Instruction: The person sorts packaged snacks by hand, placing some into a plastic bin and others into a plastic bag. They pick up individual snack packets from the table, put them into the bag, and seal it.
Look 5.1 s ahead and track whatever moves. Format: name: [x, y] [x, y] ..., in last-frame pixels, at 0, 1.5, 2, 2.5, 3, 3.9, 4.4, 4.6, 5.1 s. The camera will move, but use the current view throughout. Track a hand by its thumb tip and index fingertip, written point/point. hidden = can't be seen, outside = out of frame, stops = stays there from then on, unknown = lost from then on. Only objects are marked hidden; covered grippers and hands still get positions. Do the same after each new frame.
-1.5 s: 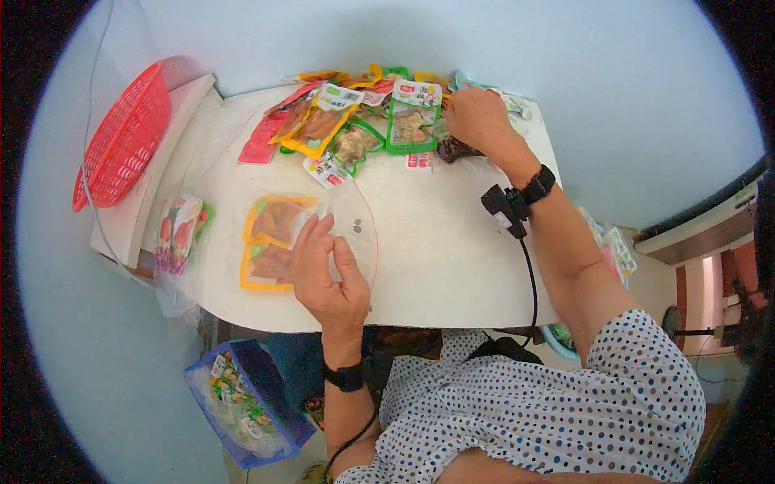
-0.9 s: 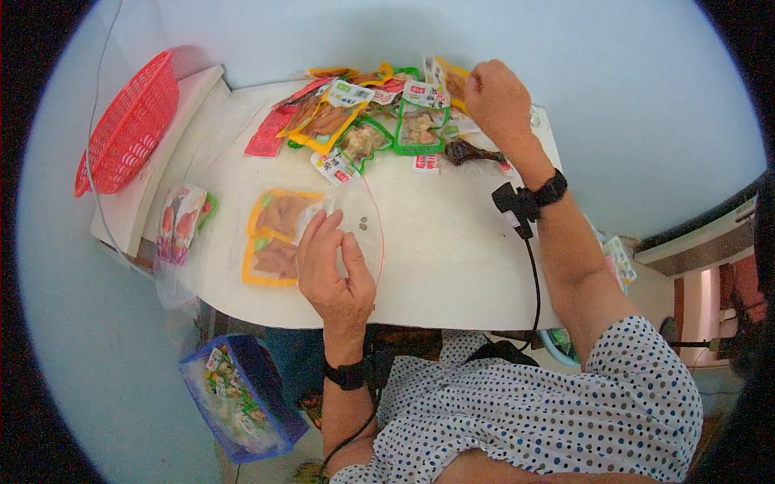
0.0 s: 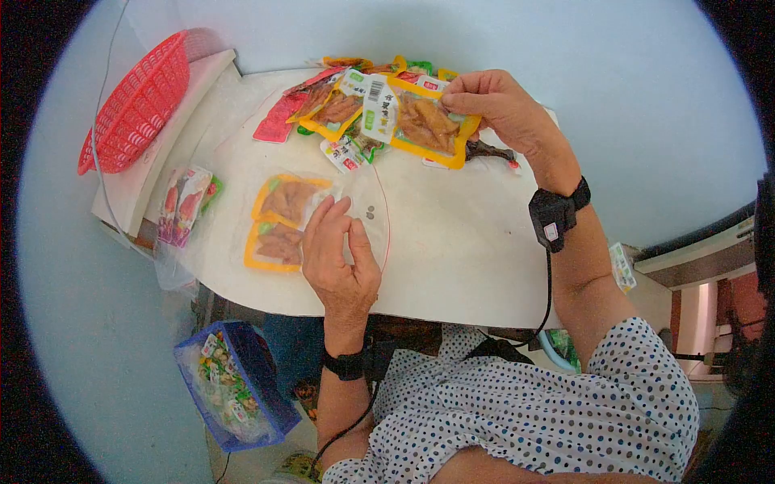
clear zip bag with red seal: [317, 218] hidden hidden [312, 221] [308, 222] [296, 230] stops
yellow-edged snack packet: [418, 121] [422, 166] [413, 141] [422, 180] [419, 182] [409, 222] [326, 237] [294, 230] [291, 231]
right hand: [443, 99]/[442, 108] [433, 131]/[430, 120] [452, 110]/[428, 108] [416, 146]/[422, 140] [427, 191]/[435, 159] [434, 214]/[417, 197] [363, 224]/[346, 218] [353, 244]/[329, 231] [352, 217]/[344, 218]

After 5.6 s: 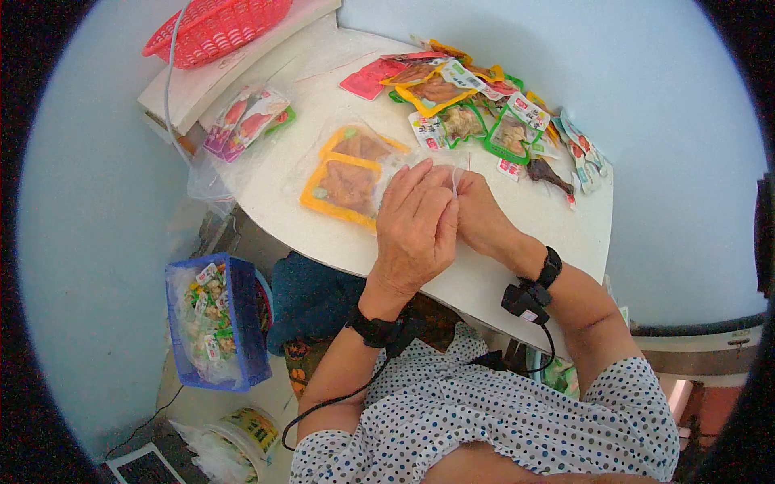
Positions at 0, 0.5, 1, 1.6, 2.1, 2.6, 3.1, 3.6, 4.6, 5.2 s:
clear zip bag with red seal: [380, 179] [378, 178] [377, 181] [378, 180] [378, 181] [379, 181] [391, 178] [418, 178] [409, 177] [406, 177]
yellow-edged snack packet: [360, 188] [358, 176] [354, 181] [350, 181] [341, 187] [349, 193] [342, 194] stops
right hand: [425, 195]/[417, 189] [427, 202]/[418, 204] [432, 204]/[423, 207] [422, 208]/[412, 205] [424, 219]/[416, 218] [431, 207]/[428, 216] [428, 215]/[423, 225] [545, 121]/[542, 117] [562, 112]/[570, 98] [569, 106]/[563, 97]

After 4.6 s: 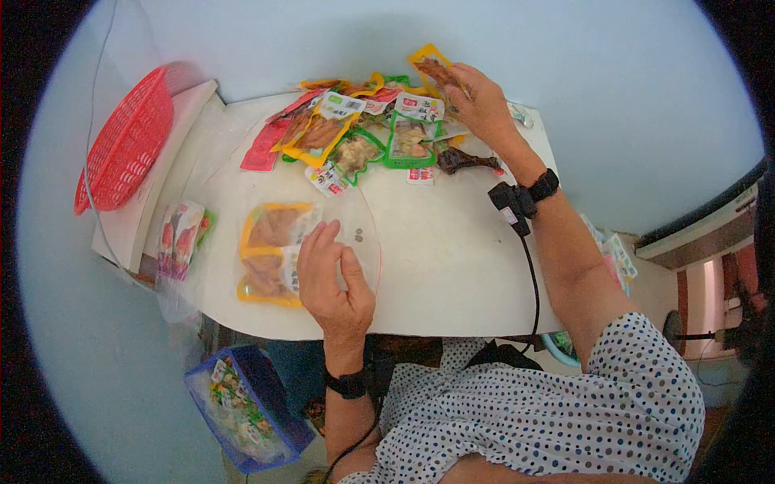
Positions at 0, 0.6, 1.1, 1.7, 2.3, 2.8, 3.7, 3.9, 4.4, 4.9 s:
clear zip bag with red seal: [305, 246] [303, 247] [303, 250] [305, 250] [296, 259] [293, 259] [283, 262] stops
yellow-edged snack packet: [441, 75] [425, 94] [414, 142] [414, 204] [431, 162] [398, 235] [347, 233] [345, 231] [308, 232] [301, 233]
right hand: [447, 89]/[451, 70] [440, 84]/[433, 77] [415, 135]/[406, 126] [432, 204]/[432, 174] [435, 151]/[439, 139] [401, 218]/[390, 207] [364, 219]/[341, 197] [365, 215]/[343, 198] [353, 229]/[341, 210] [354, 234]/[342, 201]

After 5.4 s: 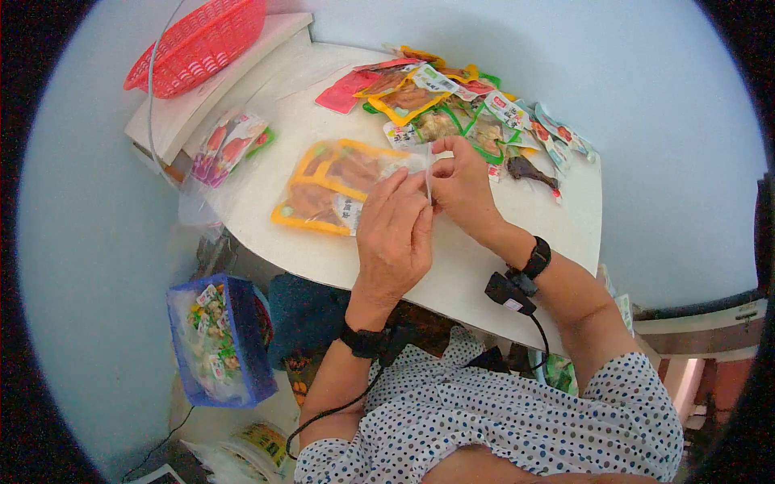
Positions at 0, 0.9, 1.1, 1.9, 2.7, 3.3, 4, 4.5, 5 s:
clear zip bag with red seal: [358, 188] [362, 193] [362, 194] [361, 196] [375, 197] [378, 199] [375, 197] [369, 200] [366, 194]
left hand: [425, 206]/[425, 198] [424, 219]/[425, 211] [427, 220]/[426, 214] [430, 229]/[431, 222] [435, 227]/[440, 218] [438, 234]/[445, 223] [391, 230]/[386, 207] [370, 248]/[371, 222] [383, 230]/[373, 225]
right hand: [423, 178]/[431, 147] [432, 193]/[427, 173] [430, 190]/[432, 173] [416, 184]/[441, 180] [432, 194]/[437, 181] [417, 185]/[441, 181] [417, 188]/[436, 186] [422, 204]/[437, 195] [423, 204]/[437, 198]

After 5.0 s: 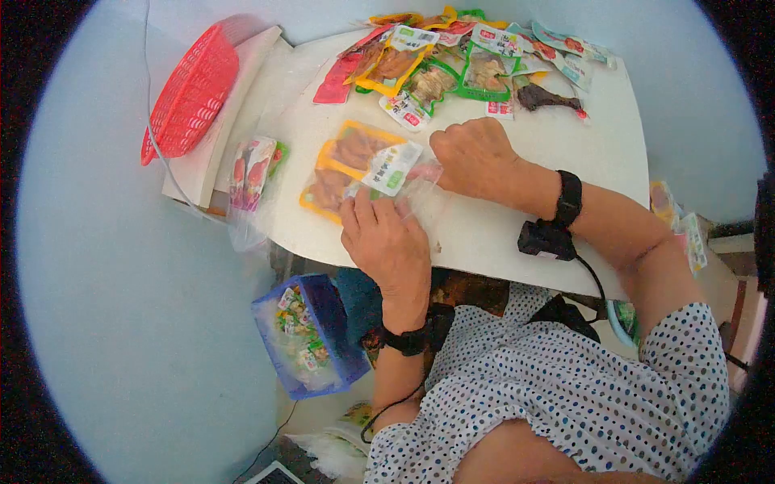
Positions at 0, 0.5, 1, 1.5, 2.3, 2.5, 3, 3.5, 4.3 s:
clear zip bag with red seal: [373, 177] [373, 177] [371, 179] [379, 187] [357, 193] [335, 177] [286, 141] [267, 137] [292, 122]
left hand: [399, 206]/[387, 205] [400, 202]/[384, 201] [392, 220]/[382, 215] [387, 250]/[370, 230] [318, 241]/[315, 224] [269, 211]/[273, 196] [189, 161]/[201, 150] [178, 165]/[190, 154] [259, 91]/[247, 82]
right hand: [434, 168]/[449, 157] [418, 171]/[454, 151] [436, 155]/[445, 146] [437, 164]/[444, 144] [429, 133]/[436, 134] [410, 100]/[405, 105] [350, 32]/[344, 49] [314, 56]/[319, 56] [294, 39]/[305, 44]

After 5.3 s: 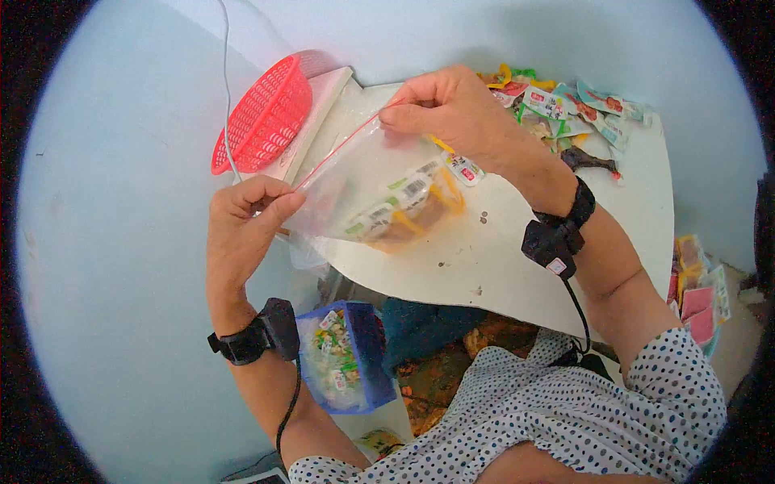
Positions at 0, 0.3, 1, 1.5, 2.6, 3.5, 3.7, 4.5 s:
clear zip bag with red seal: [375, 188] [375, 189] [393, 202] [392, 196] [392, 201] [424, 214] [424, 223] [413, 259]
left hand: [295, 198]/[293, 204] [295, 203]/[291, 205] [357, 166]/[349, 172] [341, 175]/[336, 181] [348, 173]/[335, 174] [395, 185]/[383, 194] [407, 191]/[400, 202] [422, 214]/[427, 219]
right hand: [384, 117]/[387, 132] [383, 119]/[388, 134] [381, 153]/[387, 161] [381, 138]/[386, 146] [386, 137]/[387, 146] [465, 252]/[442, 237] [474, 263]/[457, 251] [456, 260]/[422, 238]

